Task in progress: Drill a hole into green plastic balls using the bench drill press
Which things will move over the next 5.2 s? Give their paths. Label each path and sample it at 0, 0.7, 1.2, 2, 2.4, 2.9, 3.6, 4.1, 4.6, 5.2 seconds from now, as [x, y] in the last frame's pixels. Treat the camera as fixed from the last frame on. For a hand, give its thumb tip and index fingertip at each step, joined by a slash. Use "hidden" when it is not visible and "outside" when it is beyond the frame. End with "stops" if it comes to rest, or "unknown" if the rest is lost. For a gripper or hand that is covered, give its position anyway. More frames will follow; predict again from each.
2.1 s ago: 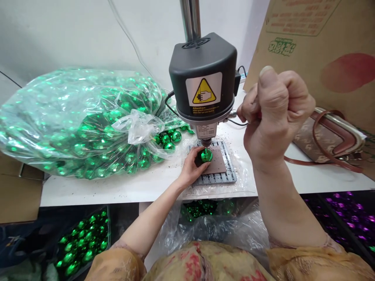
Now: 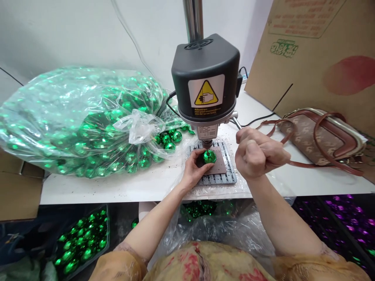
shiny green plastic ball: [209, 157] [204, 213] hidden hidden hidden hidden hidden hidden hidden hidden
shiny green plastic ball: hidden hidden hidden [196, 151] [202, 151] [209, 155] [209, 156] [209, 157] [207, 207] hidden
metal drill press feed lever: [237, 123] [237, 117] [235, 116] [237, 118] [238, 117] [238, 117] [236, 118] [237, 123] [236, 117] [234, 116]
left hand: [214, 163]/[205, 151] [202, 225]/[212, 224] [180, 133]/[179, 131] [192, 147]/[194, 144] [203, 152]/[200, 144] [212, 162]/[205, 148] [213, 164]/[206, 150] [213, 164]/[206, 150] [210, 214]/[210, 203] [175, 150]/[176, 144]
right hand: [246, 141]/[257, 157] [266, 70]/[268, 107] [268, 73]/[267, 110] [268, 79]/[265, 114] [271, 81]/[263, 115] [272, 80]/[264, 116] [257, 120]/[265, 144] [250, 135]/[260, 153] [263, 70]/[267, 108] [268, 72]/[267, 110]

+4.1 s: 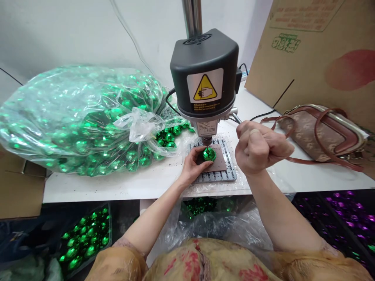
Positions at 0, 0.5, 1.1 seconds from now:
shiny green plastic ball: [209, 155] [207, 204] hidden
metal drill press feed lever: [236, 119] [235, 113] [233, 112]
left hand: [213, 162]/[206, 148] [210, 211]/[210, 200] [176, 148]/[176, 143]
right hand: [249, 131]/[259, 149] [261, 64]/[266, 103] [266, 66]/[266, 105]

